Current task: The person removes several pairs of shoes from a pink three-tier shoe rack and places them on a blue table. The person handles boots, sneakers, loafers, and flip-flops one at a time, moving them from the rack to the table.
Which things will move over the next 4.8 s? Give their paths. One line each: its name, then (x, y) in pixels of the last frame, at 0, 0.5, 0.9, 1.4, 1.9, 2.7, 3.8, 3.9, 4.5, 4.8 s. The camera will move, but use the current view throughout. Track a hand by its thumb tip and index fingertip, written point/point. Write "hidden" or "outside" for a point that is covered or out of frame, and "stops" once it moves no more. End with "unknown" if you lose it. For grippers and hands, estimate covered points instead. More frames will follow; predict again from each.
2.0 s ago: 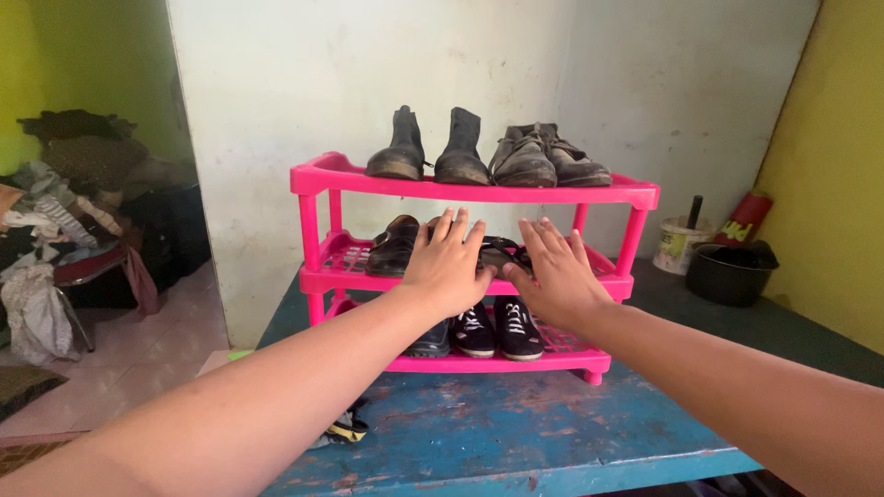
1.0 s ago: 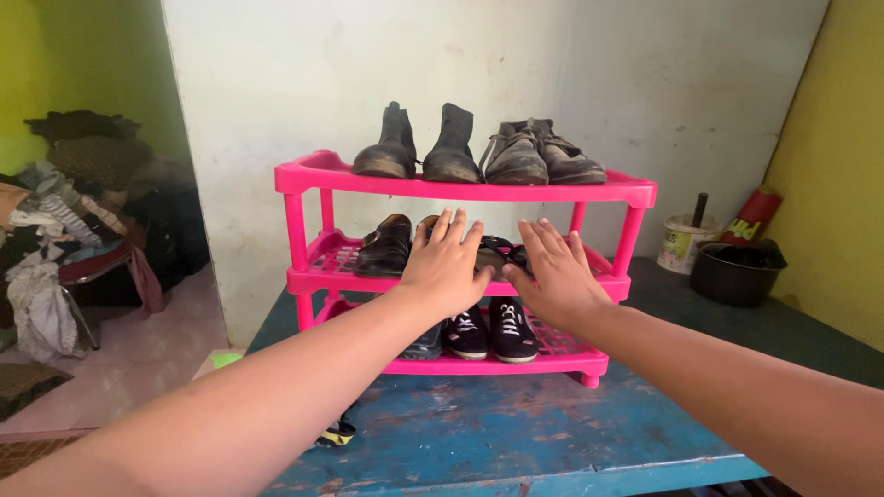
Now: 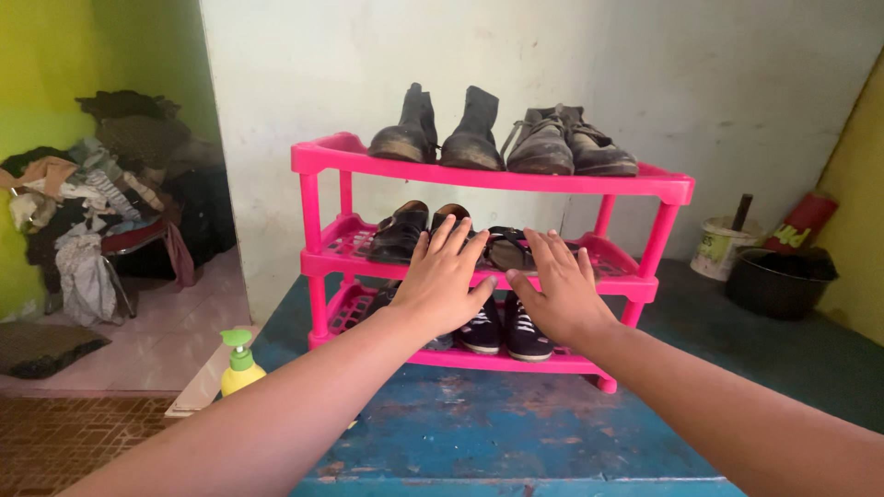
left hand: (492, 281)/(482, 231) (399, 256)/(390, 213) (352, 257)/(347, 217) (346, 282)/(343, 246) (366, 326)/(364, 293) (370, 316)/(369, 289) (370, 312)/(370, 284) (372, 309)/(372, 282) (377, 274)/(380, 234) (381, 267)/(391, 241)
right hand: (511, 275)/(532, 231) (445, 265)/(470, 229) (404, 265)/(433, 233) (393, 287)/(421, 264) (419, 320)/(442, 312) (443, 337)/(462, 335) (439, 334)/(463, 334) (434, 327)/(449, 336) (457, 265)/(483, 271) (465, 266)/(475, 264)

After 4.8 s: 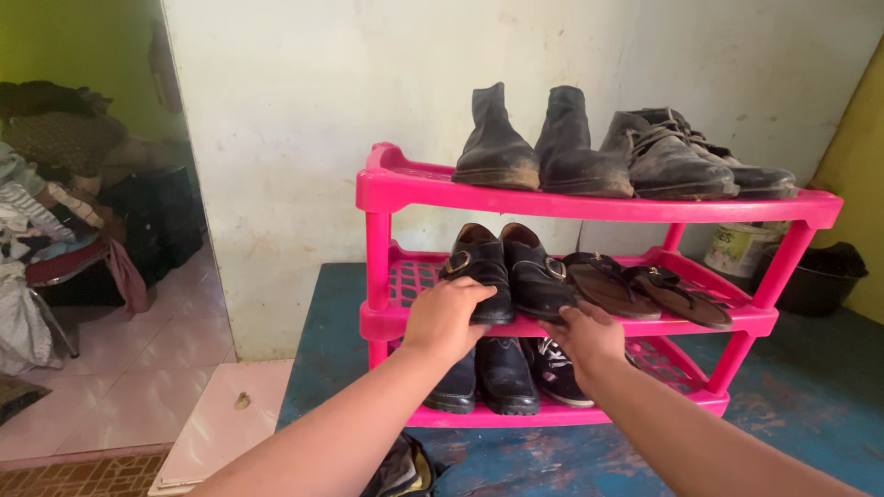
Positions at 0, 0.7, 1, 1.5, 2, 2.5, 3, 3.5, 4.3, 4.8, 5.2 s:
gray lace-up ankle boot: (742, 168) (742, 168) (742, 168) (742, 168) (742, 168) (732, 147) (727, 145) (757, 138) outside (843, 354) (817, 384)
left hand: (484, 327)/(493, 292) (509, 297)/(502, 267) (532, 228)/(523, 200) (581, 216)/(573, 192) (712, 220)/(703, 187) (794, 204)/(801, 163) (785, 199)/(793, 160) (816, 209)/(837, 164) outside outside outside
right hand: (566, 309)/(567, 302) (575, 292)/(601, 279) (613, 215)/(635, 201) (650, 179)/(646, 204) (755, 173)/(749, 194) (757, 144)/(740, 174) (741, 143)/(731, 172) (801, 145)/(777, 168) outside (875, 374)/(860, 392) (830, 399)/(817, 406)

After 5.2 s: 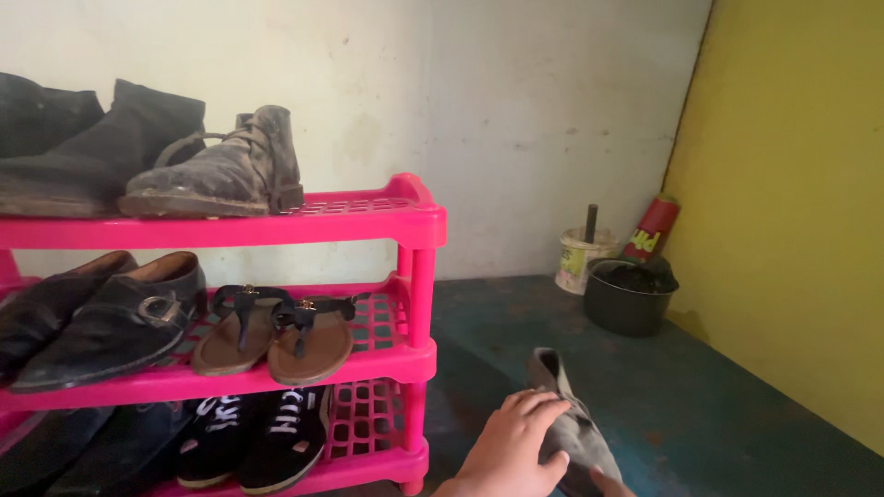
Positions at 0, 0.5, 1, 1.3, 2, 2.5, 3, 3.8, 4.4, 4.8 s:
gray lace-up ankle boot: (224, 171) (224, 171) (224, 171) (224, 171) (224, 171) (217, 159) (193, 123) (292, 58) (536, 140) (637, 253)
left hand: (564, 458)/(562, 403) (537, 438)/(536, 384) (416, 308)/(418, 241) (285, 265)/(279, 189) (141, 273)/(116, 172) (117, 285)/(113, 185) (85, 261)/(67, 139) (208, 209)/(169, 69) (477, 254)/(472, 161) (571, 341)/(560, 273)
right hand: (590, 445)/(582, 453) (572, 447)/(577, 453) (484, 252)/(484, 246) (367, 199)/(366, 194) (208, 151)/(202, 190) (182, 155)/(169, 189) (185, 123)/(176, 145) (315, 62)/(305, 99) (586, 173)/(571, 192) (676, 281)/(652, 296)

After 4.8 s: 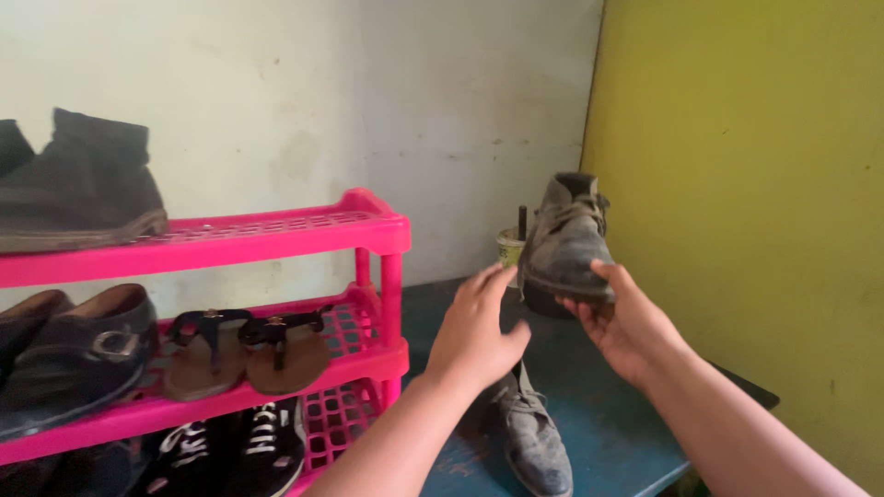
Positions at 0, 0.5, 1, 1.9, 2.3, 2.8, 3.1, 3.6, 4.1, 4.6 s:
gray lace-up ankle boot: (568, 243) (595, 335) (583, 377) (585, 394) (591, 401) (587, 407) (576, 384) stops
left hand: (523, 323)/(508, 266) (589, 398)/(576, 353) (584, 416)/(569, 373) (593, 423)/(581, 386) (592, 429)/(579, 392) (571, 431)/(559, 393) (564, 429)/(551, 392) (556, 415)/(542, 378) (537, 420)/(523, 381) (513, 400)/(496, 360)
right hand: (599, 264)/(582, 279) (616, 352)/(608, 371) (607, 401)/(601, 420) (615, 439)/(615, 454) (607, 462)/(615, 478) (602, 492)/(630, 463) (586, 476)/(614, 439) outside/(539, 445) (526, 447)/(538, 411) (520, 379)/(527, 343)

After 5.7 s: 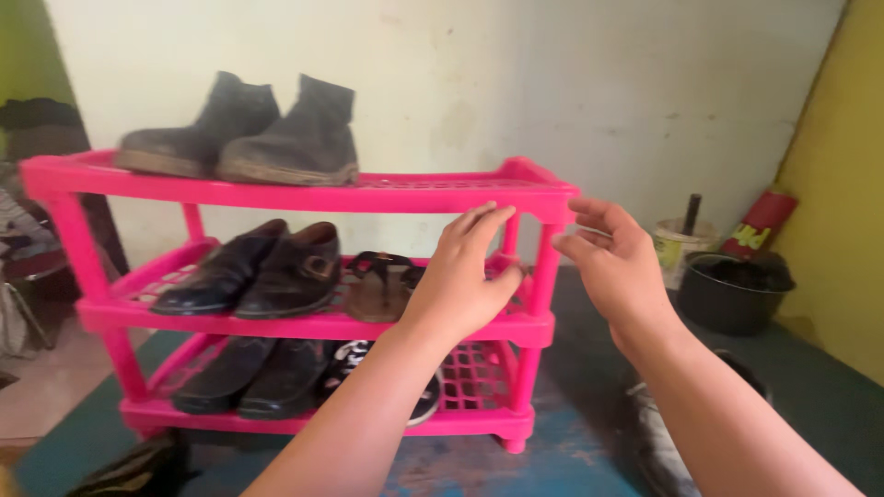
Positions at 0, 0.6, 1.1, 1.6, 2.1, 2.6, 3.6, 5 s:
black ankle boot: (297, 141) (297, 141) (297, 141) (320, 134) (340, 117) (492, 93) (820, 235) (795, 418)
left hand: (517, 267)/(506, 207) (255, 221)/(233, 150) (235, 225)/(213, 161) (251, 230)/(234, 155) (250, 214)/(237, 150) (404, 214)/(409, 167) (742, 310)/(742, 269) (841, 388)/(827, 356)
right hand: (560, 241)/(569, 207) (312, 194)/(324, 190) (233, 141)/(240, 180) (263, 120)/(250, 163) (308, 123)/(301, 159) (497, 116)/(473, 159) (881, 267)/(844, 292) (840, 449)/(829, 463)

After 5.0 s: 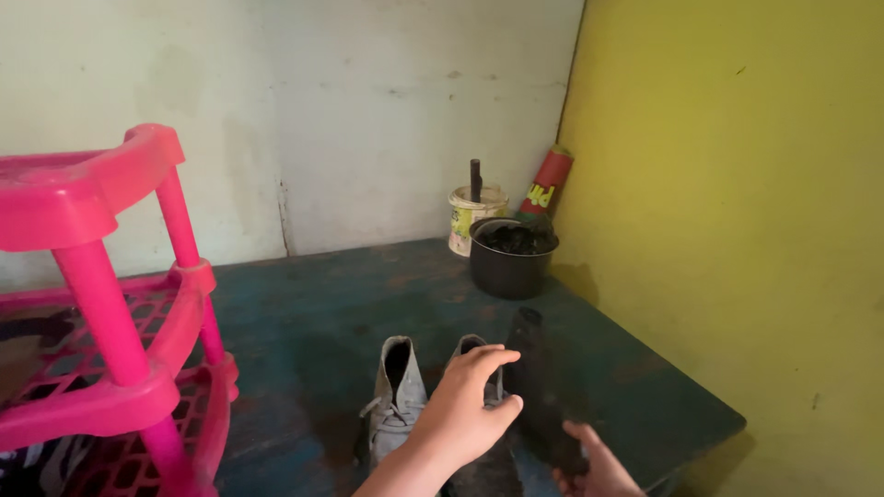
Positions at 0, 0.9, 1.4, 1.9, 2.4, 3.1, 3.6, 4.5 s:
black ankle boot: (541, 393) (537, 415) (549, 435) (549, 435) (549, 435) hidden hidden hidden
left hand: (516, 402)/(512, 357) (532, 418)/(522, 371) (520, 388)/(505, 337) (466, 342)/(446, 267) outside unknown
right hand: (572, 424)/(567, 437) (553, 462)/(573, 458) (559, 350)/(565, 334) (530, 277)/(545, 227) (283, 150)/(320, 82) unknown

